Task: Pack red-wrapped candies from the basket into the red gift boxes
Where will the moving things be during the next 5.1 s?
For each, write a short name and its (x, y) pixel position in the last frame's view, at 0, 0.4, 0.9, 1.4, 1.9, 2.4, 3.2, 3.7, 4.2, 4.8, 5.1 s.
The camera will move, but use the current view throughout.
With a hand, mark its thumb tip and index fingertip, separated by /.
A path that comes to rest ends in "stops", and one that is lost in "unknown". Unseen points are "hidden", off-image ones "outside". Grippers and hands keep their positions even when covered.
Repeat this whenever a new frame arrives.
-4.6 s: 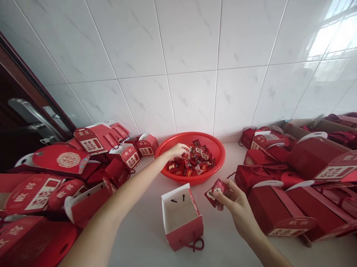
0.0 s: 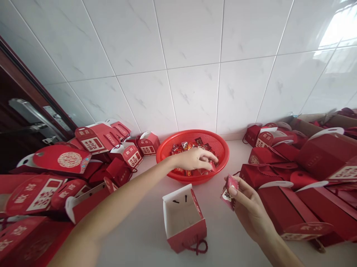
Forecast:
bunch of red-wrapped candies: (229, 192) (227, 194) (225, 195) (226, 194) (226, 192) (227, 188) (225, 189) (223, 192) (224, 192) (223, 194) (222, 195)
left hand: (210, 168)/(215, 167) (188, 159)/(183, 160) (192, 171)/(188, 168) (206, 158)/(204, 160) (224, 184)/(219, 191) (216, 166)/(220, 163) (195, 159)/(204, 162) (195, 161)/(199, 156) (180, 147)/(187, 149) (180, 159)/(183, 160) (183, 157)/(184, 158)
right hand: (230, 186)/(225, 182) (227, 188)/(224, 186) (224, 191)/(223, 187) (227, 188)/(223, 187) (229, 187)/(226, 180) (232, 182)/(228, 185) (229, 183)/(224, 187) (227, 184)/(224, 188) (227, 184)/(225, 190) (226, 185)/(223, 190) (225, 187)/(222, 192)

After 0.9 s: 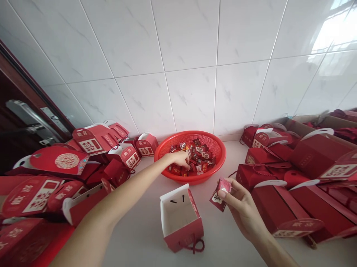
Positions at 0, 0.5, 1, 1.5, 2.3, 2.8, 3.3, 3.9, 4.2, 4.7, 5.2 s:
left hand: (189, 171)/(185, 169) (203, 159)/(201, 161) (220, 183)/(215, 191) (212, 166)/(217, 164) (193, 160)/(202, 162) (192, 162)/(197, 157) (178, 148)/(185, 149) (178, 160)/(181, 161) (181, 158)/(182, 159) (175, 161)/(180, 161) (180, 162)/(178, 160)
right hand: (219, 190)/(219, 187) (222, 187)/(219, 187) (225, 186)/(222, 180) (228, 181)/(224, 184) (224, 182)/(220, 186) (222, 184)/(220, 188) (223, 184)/(221, 190) (222, 185)/(219, 190) stops

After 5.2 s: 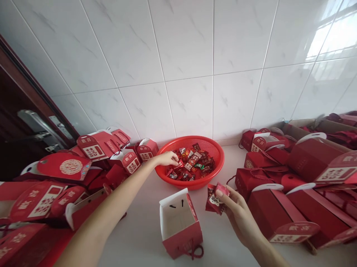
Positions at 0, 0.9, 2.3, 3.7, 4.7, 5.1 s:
bunch of red-wrapped candies: (216, 199) (223, 197) (220, 211) (216, 218) (215, 206) (213, 198)
left hand: (180, 167)/(178, 165) (206, 188)/(215, 192) (198, 199)/(200, 199) unknown
right hand: (217, 189)/(215, 194) (227, 186)/(220, 186) (219, 210)/(216, 205) (207, 218)/(205, 206) (214, 202)/(213, 199) (211, 197)/(213, 191)

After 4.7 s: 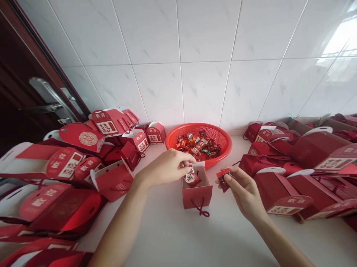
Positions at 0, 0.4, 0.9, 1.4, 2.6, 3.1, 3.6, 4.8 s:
bunch of red-wrapped candies: (224, 179) (224, 173) (193, 169) (192, 185) hidden (192, 196) (193, 194) (197, 190)
left hand: (190, 167)/(196, 168) (185, 168)/(191, 165) (174, 177)/(187, 170) (173, 177)/(187, 166) unknown
right hand: (226, 175)/(224, 173) (225, 170)/(225, 167) (192, 163)/(190, 165) (196, 163)/(193, 164) (212, 180)/(209, 176) (213, 198)/(206, 179) (209, 192)/(211, 191) (214, 184)/(216, 187)

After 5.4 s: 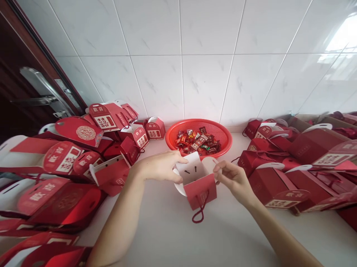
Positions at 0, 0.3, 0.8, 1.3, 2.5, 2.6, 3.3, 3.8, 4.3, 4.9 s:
small red gift box with cord handles: (198, 182) (197, 182) (196, 185) (195, 186) (194, 188) (194, 188) (194, 189) (194, 189) (204, 185) (205, 182)
left hand: (180, 182)/(187, 167) (182, 183)/(187, 170) (185, 182)/(185, 180) (186, 181)/(193, 173) (191, 190)/(187, 186) (191, 190)/(188, 187) (190, 190)/(188, 184) (189, 185)/(185, 180) (203, 177)/(196, 177) (202, 170)/(196, 171)
right hand: (212, 174)/(214, 177) (211, 173)/(212, 177) (214, 175)/(209, 176) (206, 176)/(206, 169) (204, 180)/(200, 172) (205, 180)/(200, 172) (205, 181)/(200, 173) (205, 179)/(201, 171) (210, 174)/(208, 170) (209, 175)/(206, 171)

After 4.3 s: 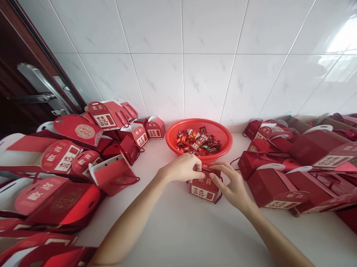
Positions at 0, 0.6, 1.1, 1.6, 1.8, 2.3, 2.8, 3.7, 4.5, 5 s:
small red gift box with cord handles: (205, 185) (205, 182) (206, 183) (206, 184) (206, 185) (203, 187) (199, 148) (199, 140) (201, 141) (203, 141)
left hand: (204, 177)/(197, 177) (203, 170)/(197, 171) (205, 170)/(195, 173) unknown
right hand: (211, 174)/(208, 170) (210, 175)/(207, 171) (215, 169)/(214, 165) (212, 173)/(208, 168) (213, 180)/(206, 166) (212, 195)/(206, 161) (211, 136)/(198, 131) (211, 129)/(204, 126) (207, 134)/(210, 139) (216, 126)/(216, 135)

